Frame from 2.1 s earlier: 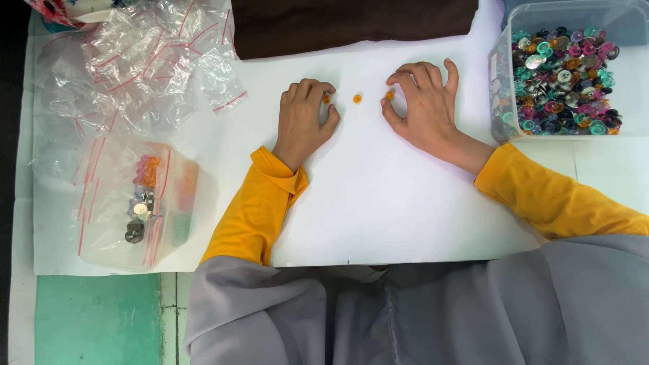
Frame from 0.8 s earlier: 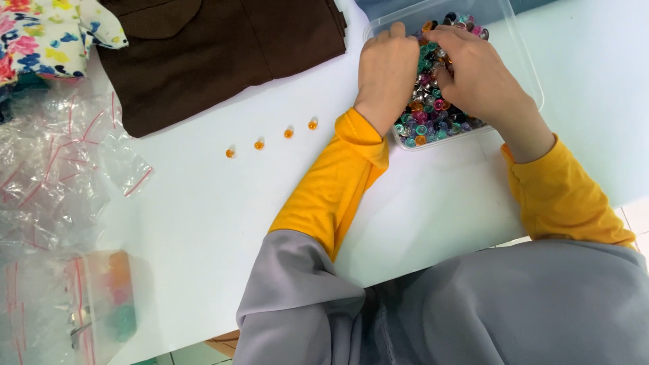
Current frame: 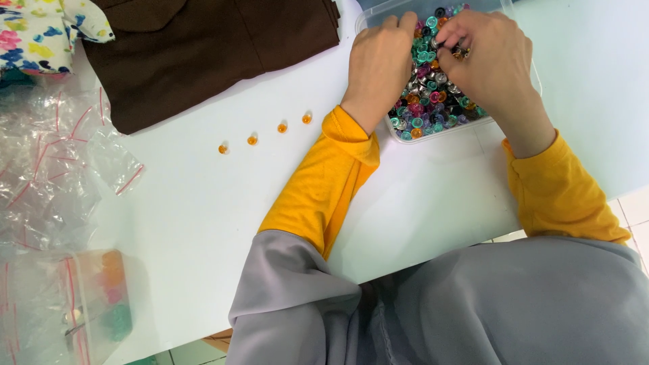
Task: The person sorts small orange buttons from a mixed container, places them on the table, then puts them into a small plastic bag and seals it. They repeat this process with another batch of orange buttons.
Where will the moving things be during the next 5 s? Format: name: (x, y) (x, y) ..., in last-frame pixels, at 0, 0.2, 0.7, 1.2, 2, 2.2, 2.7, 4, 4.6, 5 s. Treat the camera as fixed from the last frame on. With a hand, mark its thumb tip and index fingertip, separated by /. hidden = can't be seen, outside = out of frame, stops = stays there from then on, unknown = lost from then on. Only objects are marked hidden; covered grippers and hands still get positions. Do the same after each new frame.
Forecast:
small orange button: hidden hidden hidden (411, 35) (229, 134) (245, 160) (248, 170) (281, 139) stops
small orange button: hidden hidden hidden hidden (278, 130) (280, 144) (275, 155) (312, 128) stops
left hand: (391, 50)/(406, 37) (388, 45)/(411, 27) (392, 38)/(415, 22) (407, 42)/(417, 30) (234, 138)/(228, 130) (249, 165)/(246, 157) (250, 176)/(248, 167) (280, 146)/(277, 139) (285, 149)/(277, 139) (326, 121)/(330, 106)
right hand: (446, 52)/(442, 43) (437, 63)/(434, 50) (450, 56)/(437, 51) (430, 66)/(432, 60) (279, 135)/(271, 130) (281, 149)/(275, 143) (271, 158)/(269, 153) (314, 132)/(314, 124) (309, 140)/(311, 127) (342, 129)/(342, 119)

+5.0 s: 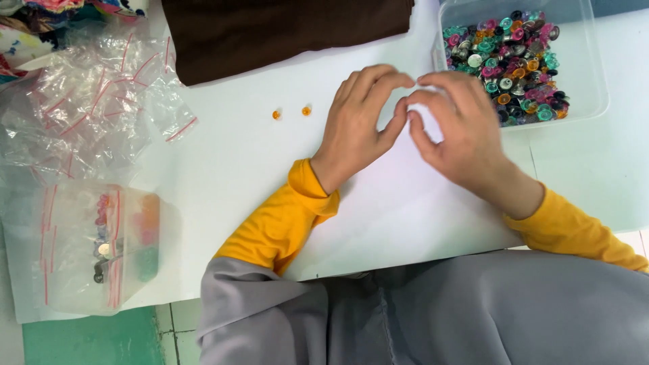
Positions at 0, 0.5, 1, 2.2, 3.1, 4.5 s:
small orange button: hidden hidden hidden (408, 69) (314, 118) (314, 107)
left hand: (400, 98)/(409, 82) (489, 86)/(513, 61) (500, 77)/(493, 75) (354, 69)/(337, 68) (283, 125)/(281, 113) (282, 121)/(281, 105)
right hand: (412, 108)/(414, 98) (516, 84)/(520, 71) (515, 87)/(513, 59) (408, 73)/(399, 58) (314, 119)/(308, 114) (312, 108)/(305, 98)

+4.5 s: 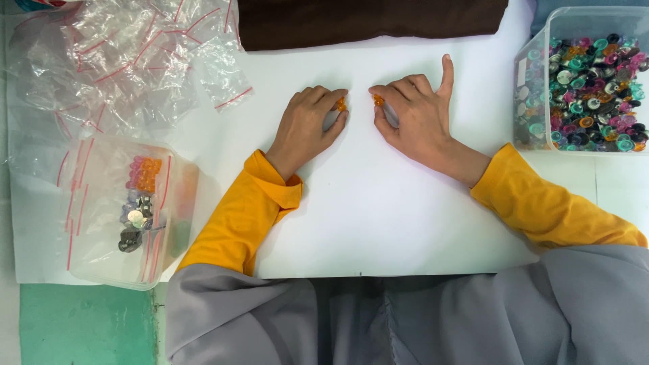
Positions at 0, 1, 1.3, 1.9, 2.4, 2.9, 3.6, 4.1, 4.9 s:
small orange button: (378, 101) (368, 112) stops
small orange button: hidden hidden hidden hidden hidden hidden (621, 78) (637, 75) (278, 92)
small orange button: hidden hidden hidden (615, 120) (637, 103) (633, 101) outside outside (274, 103)
left hand: (344, 111)/(346, 94) (351, 103)/(350, 90) (513, 120)/(519, 102) (528, 101)/(535, 112) (529, 103)/(535, 112) (522, 102)/(529, 112) (611, 86)/(622, 80) (639, 85)/(630, 82) (280, 99)/(281, 92)
right hand: (377, 102)/(373, 91) (476, 87)/(481, 83) (569, 114)/(576, 87) (580, 126)/(575, 112) (612, 101)/(589, 90) (607, 99)/(586, 96) (629, 86)/(629, 78) (621, 84)/(628, 73) (284, 93)/(281, 93)

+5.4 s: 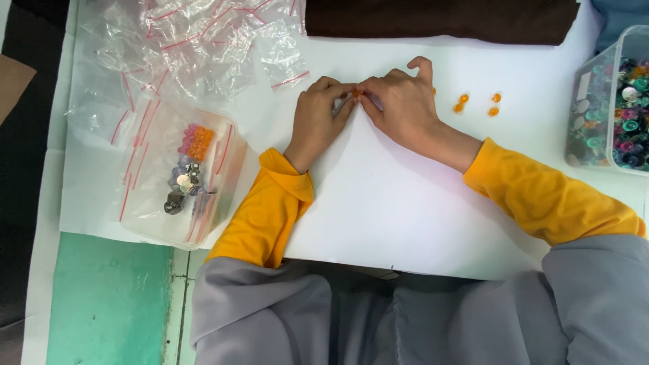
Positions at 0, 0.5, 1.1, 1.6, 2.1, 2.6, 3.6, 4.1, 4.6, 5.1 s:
small clear zip bag: (284, 64) (284, 64) (274, 63) (315, 83) (332, 92) (334, 95) (332, 106) (345, 122) (325, 93) (346, 72)
small orange button: (388, 98) (388, 98) (388, 98) (388, 98) (388, 98) (388, 98) (388, 98) (388, 98) (388, 98) (395, 75)
small orange button: (387, 104) (387, 104) (387, 104) (387, 104) (387, 104) (387, 104) (387, 104) (387, 104) (387, 104) (397, 77)
small orange button: (359, 92) (347, 97) (347, 97) (347, 97) hidden hidden (358, 94) (346, 93) hidden hidden
left hand: (354, 97)/(358, 88) (325, 93)/(328, 66) (288, 79)/(286, 87) (345, 94)/(330, 64) (362, 109)/(332, 63) (361, 107)/(335, 71) (330, 102)/(345, 70) (341, 118)/(359, 101) (313, 68)/(352, 53) (335, 48)/(373, 36)
right hand: (363, 93)/(361, 94) (352, 89)/(348, 77) (306, 67)/(308, 68) (333, 68)/(336, 87) (351, 75)/(346, 74) (355, 89)/(354, 64) (360, 96)/(359, 99) (346, 96)/(332, 93) (392, 62)/(382, 51) (402, 79)/(392, 81)

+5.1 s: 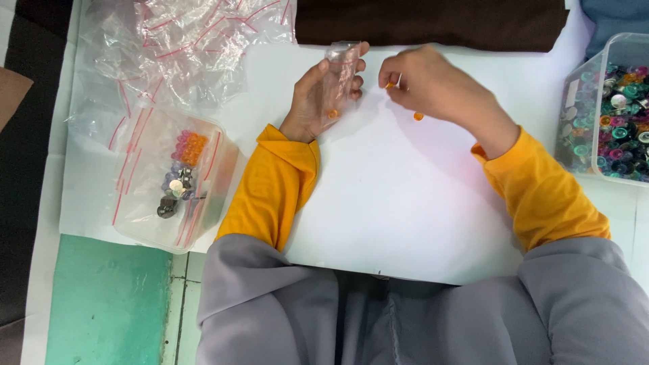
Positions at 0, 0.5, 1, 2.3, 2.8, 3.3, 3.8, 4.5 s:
small clear zip bag: (340, 83) (362, 119) (343, 85) (355, 96) (385, 118) (390, 127) (307, 71) (352, 106)
small orange button: (389, 85) (375, 96) hidden hidden hidden hidden hidden hidden
small orange button: (450, 105) (450, 105) (450, 105) (450, 105) (443, 69) hidden hidden hidden
small orange button: (391, 87) (372, 98) hidden hidden hidden hidden hidden hidden
left hand: (327, 61)/(366, 48) (355, 109)/(387, 106) (330, 56)/(367, 46) (341, 64)/(385, 60) (379, 95)/(413, 87) (388, 108)/(416, 103) (278, 48)/(325, 23) (340, 90)/(388, 79)
right hand: (395, 90)/(385, 92) (380, 92)/(364, 97) (413, 121)/(413, 92) (443, 117)/(439, 89) (443, 77)/(441, 68) (411, 100)/(392, 88) (366, 135)/(364, 141) (425, 57)/(424, 33)

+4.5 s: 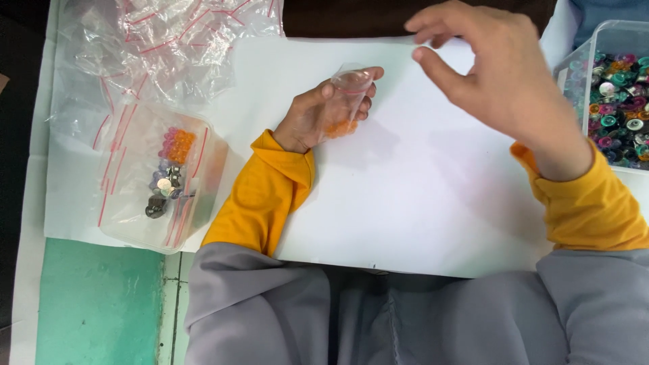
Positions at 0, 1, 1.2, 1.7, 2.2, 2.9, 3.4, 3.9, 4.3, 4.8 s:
small clear zip bag: (344, 103) (377, 133) (371, 125) (347, 93) (397, 61) (395, 73) (386, 78) (389, 71) (387, 73) (402, 87)
left hand: (330, 87)/(380, 75) (377, 125)/(399, 124) (369, 116)/(396, 115) (319, 62)/(362, 51) (380, 92)/(378, 75) (365, 90)/(373, 76) (376, 103)/(376, 84) (373, 99)/(376, 83) (374, 97)/(377, 84) (387, 115)/(384, 91)
right hand: (416, 51)/(415, 27) (393, 108)/(383, 109) (404, 96)/(383, 100) (376, 92)/(381, 49) (389, 83)/(391, 80) (387, 96)/(388, 89) (387, 95)/(388, 92) (390, 90)/(392, 88) (384, 103)/(395, 92) (387, 100)/(391, 88)

